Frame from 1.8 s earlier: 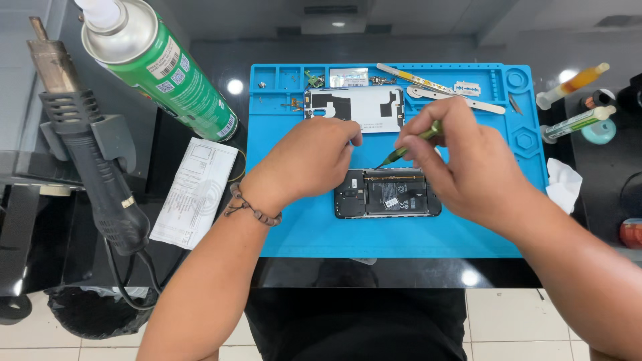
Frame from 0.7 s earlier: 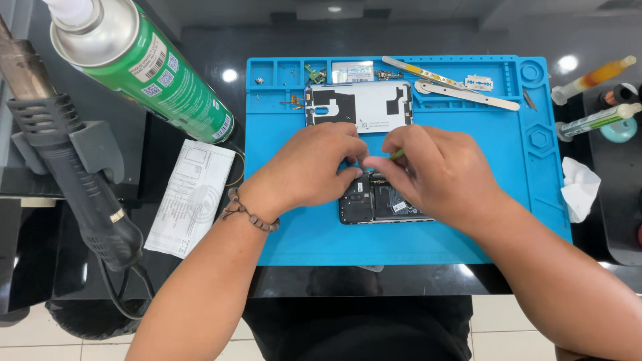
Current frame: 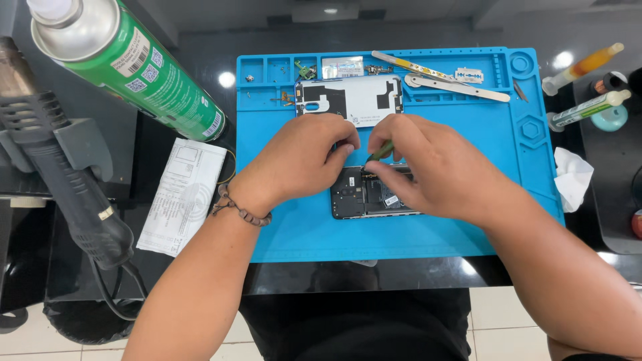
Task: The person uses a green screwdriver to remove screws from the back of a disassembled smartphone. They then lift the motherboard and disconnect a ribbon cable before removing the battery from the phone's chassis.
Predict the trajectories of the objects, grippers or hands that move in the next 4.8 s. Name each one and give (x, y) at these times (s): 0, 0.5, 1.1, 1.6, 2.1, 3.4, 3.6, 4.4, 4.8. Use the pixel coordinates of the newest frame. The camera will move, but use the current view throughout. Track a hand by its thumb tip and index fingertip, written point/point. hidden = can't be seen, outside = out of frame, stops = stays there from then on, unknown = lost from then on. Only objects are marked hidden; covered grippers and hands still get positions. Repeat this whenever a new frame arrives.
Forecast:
green precision screwdriver: (382, 151) (385, 151) (385, 150) (392, 149) (391, 146) (396, 141) (397, 141) (403, 132) (428, 113)
left hand: (349, 145)/(354, 153) (332, 127)/(333, 134) (333, 124)/(327, 137) (340, 136)/(337, 142) (337, 141)/(338, 143) (347, 149)/(348, 149) (349, 150)/(350, 150) (360, 174)/(364, 161) (343, 112)/(340, 118)
right hand: (370, 172)/(379, 149) (370, 162)/(379, 143) (371, 162)/(379, 145) (368, 159)/(389, 146) (377, 167)/(387, 139) (378, 164)/(392, 132) (379, 157)/(394, 137) (391, 142)/(403, 122) (414, 115)/(437, 95)

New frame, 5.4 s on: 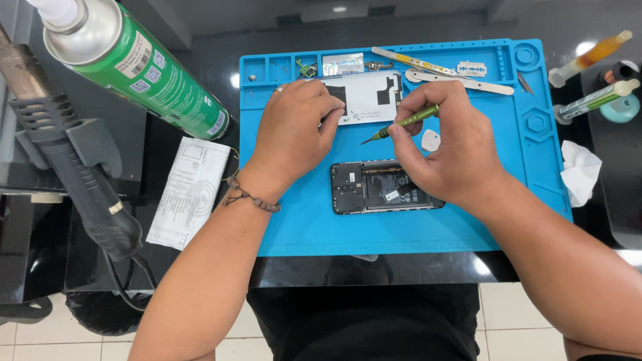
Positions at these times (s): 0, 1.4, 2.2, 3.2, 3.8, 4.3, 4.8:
green precision screwdriver: (406, 122) (391, 192) hidden (386, 188) (386, 188) (391, 182) (388, 183)
right hand: (395, 130)/(408, 108) (363, 208)/(380, 190) (379, 210)/(367, 210) (371, 200)/(360, 176) (371, 201)/(364, 179) (367, 201)/(369, 171) (367, 203)/(368, 168)

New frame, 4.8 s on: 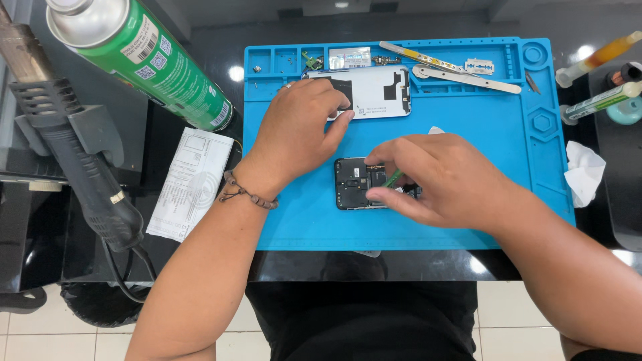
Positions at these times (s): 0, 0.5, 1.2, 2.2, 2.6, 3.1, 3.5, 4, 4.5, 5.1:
green precision screwdriver: (394, 178) (392, 185) (396, 173) (404, 160) (428, 105) (412, 126) (400, 153) (390, 171) (376, 178) (386, 170)
left hand: (350, 113)/(345, 115) (350, 115)/(345, 115) (350, 115)/(347, 113) (342, 121)/(358, 123) (372, 147)/(373, 135) (339, 99)/(339, 102) (343, 97)/(339, 108) (343, 98)/(339, 105) stops
right hand: (373, 199)/(374, 163) (391, 198)/(370, 176) (388, 191)/(373, 159) (392, 174)/(384, 141) (419, 104)/(431, 73) (401, 127)/(411, 96) (381, 159)/(381, 136) (369, 171)/(373, 159) (377, 189)/(361, 171) (376, 182)/(367, 159)

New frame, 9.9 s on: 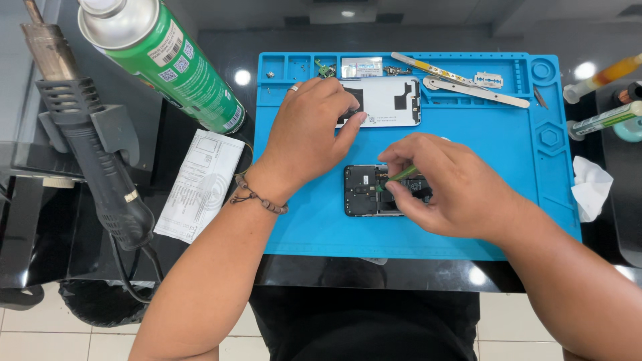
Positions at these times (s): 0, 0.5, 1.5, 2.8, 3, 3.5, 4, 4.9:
green precision screwdriver: (402, 174) (403, 174) (431, 124) (404, 158) (402, 162) (386, 170) (383, 172) (390, 168)
left hand: (362, 116)/(353, 117) (361, 117)/(352, 118) (365, 121)/(363, 128) (358, 111)/(352, 117) stops
right hand: (391, 188)/(388, 160) (389, 188)/(387, 158) (422, 125)/(442, 98) (387, 167)/(392, 139) (384, 168)/(387, 144) (367, 169)/(369, 162) (378, 184)/(368, 171) (365, 187)/(375, 153)

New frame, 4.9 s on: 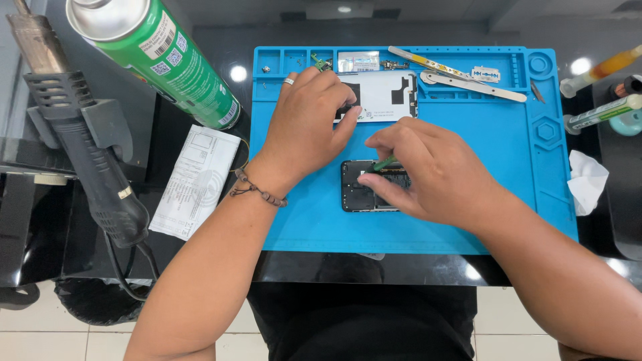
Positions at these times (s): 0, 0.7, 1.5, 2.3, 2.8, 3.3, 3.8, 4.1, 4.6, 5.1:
green precision screwdriver: (388, 162) (393, 161) (393, 157) (397, 153) (421, 115) (404, 133) (477, 93) (474, 95) (467, 100) (402, 132)
opened black smartphone chassis with battery: (397, 186) (397, 186) (397, 186) (397, 186) (397, 186) (397, 186) (400, 186) (404, 184) (417, 181) (413, 180)
left hand: (358, 111)/(349, 111) (359, 112)/(350, 113) (360, 113)/(350, 113) (360, 114)/(350, 112) (377, 135)/(368, 141) (355, 105)/(358, 100) (375, 214)/(373, 156) (380, 211)/(364, 176) (396, 209)/(380, 173) (351, 119)/(353, 121)
right hand: (363, 182)/(373, 148) (367, 169)/(381, 150) (379, 175)/(380, 145) (384, 167)/(382, 134) (411, 122)/(430, 88) (390, 142)/(401, 108) (468, 81)/(494, 62) (461, 88)/(487, 66) (462, 88)/(485, 68) (388, 133)/(399, 108)

